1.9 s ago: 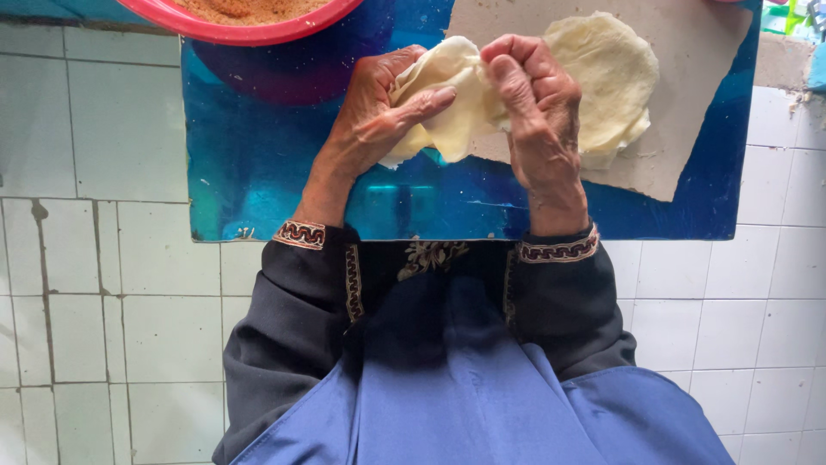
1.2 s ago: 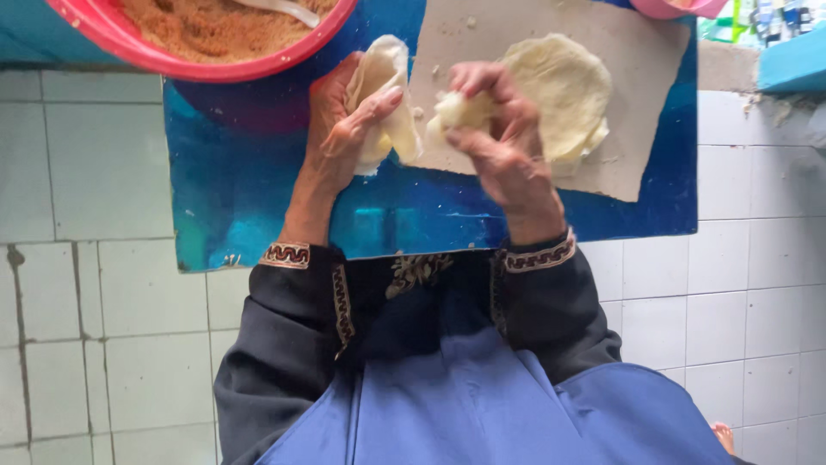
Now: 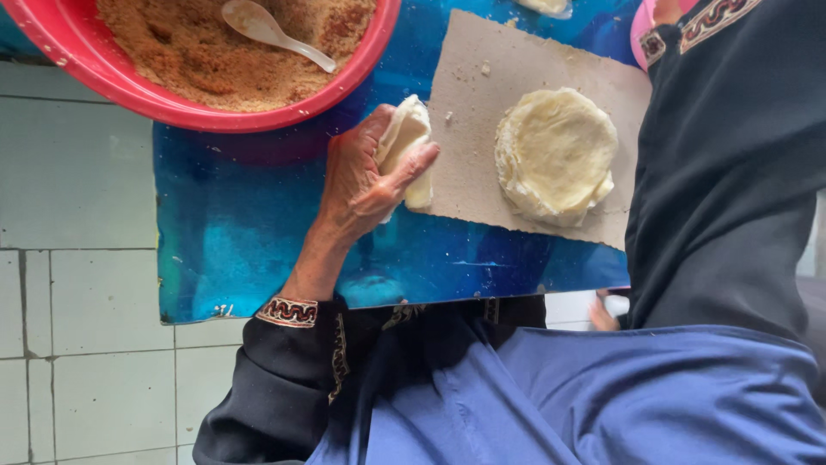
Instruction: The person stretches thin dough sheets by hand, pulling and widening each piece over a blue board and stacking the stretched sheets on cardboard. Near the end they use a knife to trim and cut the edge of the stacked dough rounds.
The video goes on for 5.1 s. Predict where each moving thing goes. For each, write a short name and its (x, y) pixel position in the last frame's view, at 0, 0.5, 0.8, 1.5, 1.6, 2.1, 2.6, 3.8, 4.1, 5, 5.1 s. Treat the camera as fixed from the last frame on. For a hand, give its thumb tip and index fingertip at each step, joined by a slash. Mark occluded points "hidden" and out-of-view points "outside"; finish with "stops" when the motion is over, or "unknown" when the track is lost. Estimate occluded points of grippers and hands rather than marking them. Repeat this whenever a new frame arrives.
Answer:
thin dough sheet: (407, 145) (407, 137) (403, 154) (409, 142) (411, 141) (424, 126) (417, 121) (438, 145) (431, 156) (429, 149) (427, 148)
left hand: (433, 151)/(415, 131) (400, 135)/(414, 109) (381, 113)/(394, 85) (361, 111)/(383, 85) (363, 119)/(385, 90) (412, 166)/(415, 87) (420, 134)/(413, 100) (434, 147)/(420, 129) (427, 145)/(417, 131) (432, 157)/(410, 128) (423, 149)/(408, 135)

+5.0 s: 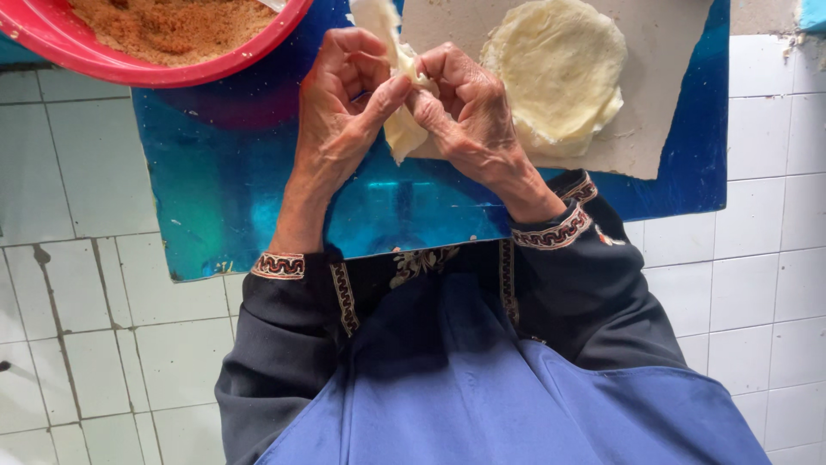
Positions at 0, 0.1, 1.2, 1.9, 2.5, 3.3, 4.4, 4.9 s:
thin dough sheet: (401, 75) (400, 75) (386, 83) (397, 77) (398, 89) (402, 87) (399, 80) outside
left hand: (406, 83)/(379, 55) (396, 77)/(380, 64) (369, 75)/(365, 52) (383, 46)/(373, 42) (411, 66)/(395, 53) (389, 43)/(376, 35) (399, 40)/(390, 19) (437, 108)/(408, 72)
right hand: (409, 97)/(411, 84) (410, 95)/(412, 82) (394, 73)/(404, 37) (412, 64)/(415, 53) (410, 74)/(414, 59) (416, 62)/(423, 47) (413, 60)/(421, 33) outside

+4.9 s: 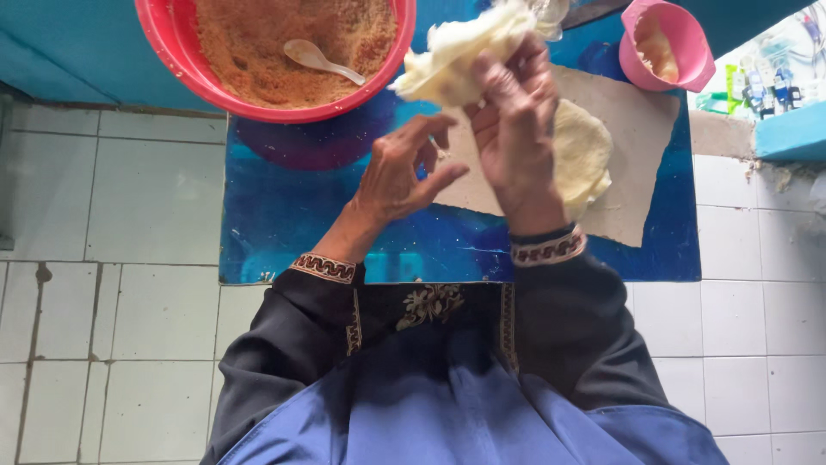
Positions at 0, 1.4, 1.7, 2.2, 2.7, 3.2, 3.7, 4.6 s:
thin dough sheet: (458, 58) (441, 142) (439, 146) (445, 134) (443, 133) (442, 137) (451, 133) (416, 144)
thin dough sheet: hidden hidden hidden hidden hidden hidden (557, 140) (650, 144)
left hand: (466, 169)/(446, 140) (433, 108)/(431, 107) (430, 107)/(430, 109) (434, 105)/(433, 104) (418, 94)/(427, 99) (422, 98)/(426, 103) (407, 92)/(410, 101) (408, 98)/(403, 99)
right hand: (485, 67)/(497, 38) (468, 132)/(465, 128) (458, 130)/(454, 121) (479, 119)/(464, 112) (476, 121)/(474, 119) (486, 118)/(481, 109) (611, 130)/(602, 116) (623, 142)/(632, 137)

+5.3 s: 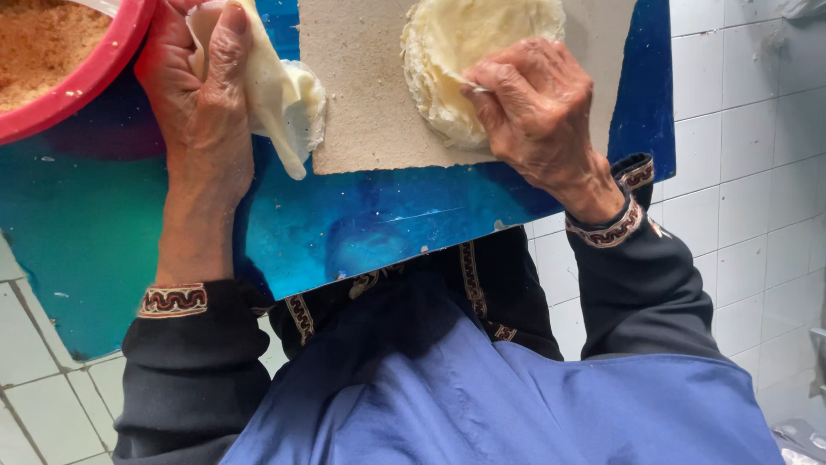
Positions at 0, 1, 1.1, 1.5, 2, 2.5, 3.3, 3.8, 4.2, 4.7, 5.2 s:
thin dough sheet: (274, 93) (351, 98) (358, 104) (568, 79) (490, 60) (497, 60) (536, 151) (488, 46) (496, 57) (485, 55) (484, 57)
left hand: (236, 16)/(238, 23) (311, 48)/(315, 2) (315, 48)/outside (329, 73)/outside (325, 74)/(318, 10) (324, 80)/(321, 32) (471, 163)/(457, 142) (424, 3)/outside (454, 106)/(461, 49) (458, 136)/(459, 115) (449, 50)/outside
right hand: (466, 91)/(475, 81) (416, 81)/(384, 59) (428, 81)/(402, 72) (627, 45)/(627, 54) (545, 24)/(539, 10) (555, 29)/(560, 6) (578, 136)/(585, 83) (523, 5)/outside (536, 63)/(552, 42) (496, 112)/(504, 109) (510, 26)/outside

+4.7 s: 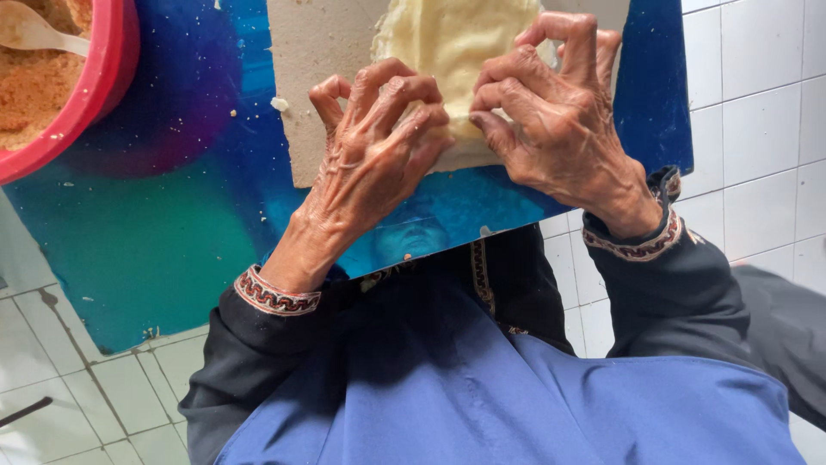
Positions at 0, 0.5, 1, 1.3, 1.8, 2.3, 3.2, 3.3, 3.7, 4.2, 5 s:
stack of round dough sheets: (458, 67) (458, 67) (476, 55) (474, 57) (466, 47) (611, 42) (458, 58) (459, 58) (461, 59) (457, 56) (491, 88)
left hand: (442, 141)/(437, 121) (424, 55)/outside (429, 71)/(418, 27) (418, 83)/(440, 60) (450, 74)/outside (535, 65)/(508, 11) (408, 45)/(379, 3) (409, 47)/(381, 7) (414, 56)/(398, 9) (422, 56)/outside (448, 112)/(442, 68)
right hand: (479, 115)/(486, 112) (496, 21)/outside (489, 34)/outside (506, 33)/outside (502, 43)/outside outside (473, 12)/outside (475, 17)/outside (473, 30)/outside (465, 35)/outside (501, 91)/(512, 48)

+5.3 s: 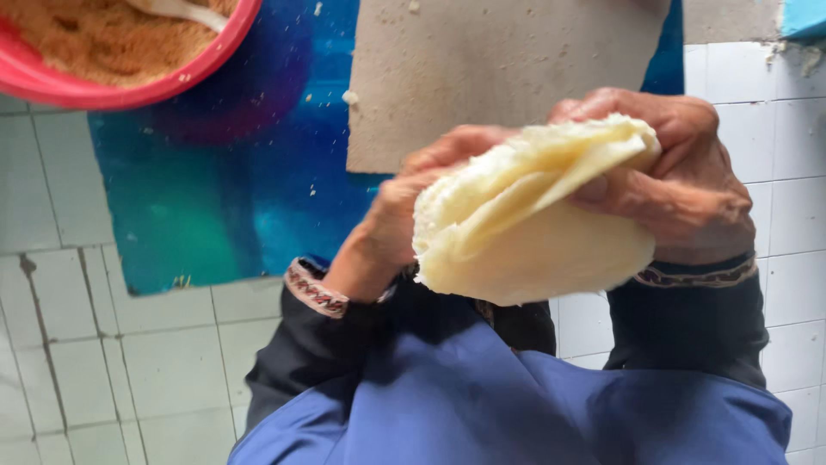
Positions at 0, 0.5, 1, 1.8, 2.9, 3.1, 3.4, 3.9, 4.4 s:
stack of round dough sheets: (532, 213) (441, 165) (436, 171) (482, 260) (485, 284) (479, 265) (458, 228) (450, 216) (439, 201)
left hand: (443, 153)/(493, 139) (380, 173)/(432, 138) (371, 158)/(438, 132) (441, 270)/(490, 231) (455, 308)/(500, 245) (438, 283)/(487, 235) (404, 243)/(453, 192) (397, 232)/(441, 177) (392, 241)/(410, 154)
right hand: (559, 176)/(551, 136) (440, 229)/(448, 179) (451, 209)/(442, 195) (484, 241)/(477, 204) (471, 219)/(473, 205) (482, 201)/(492, 174) (475, 283)/(480, 257) (482, 278)/(479, 262) (487, 215)/(506, 140)

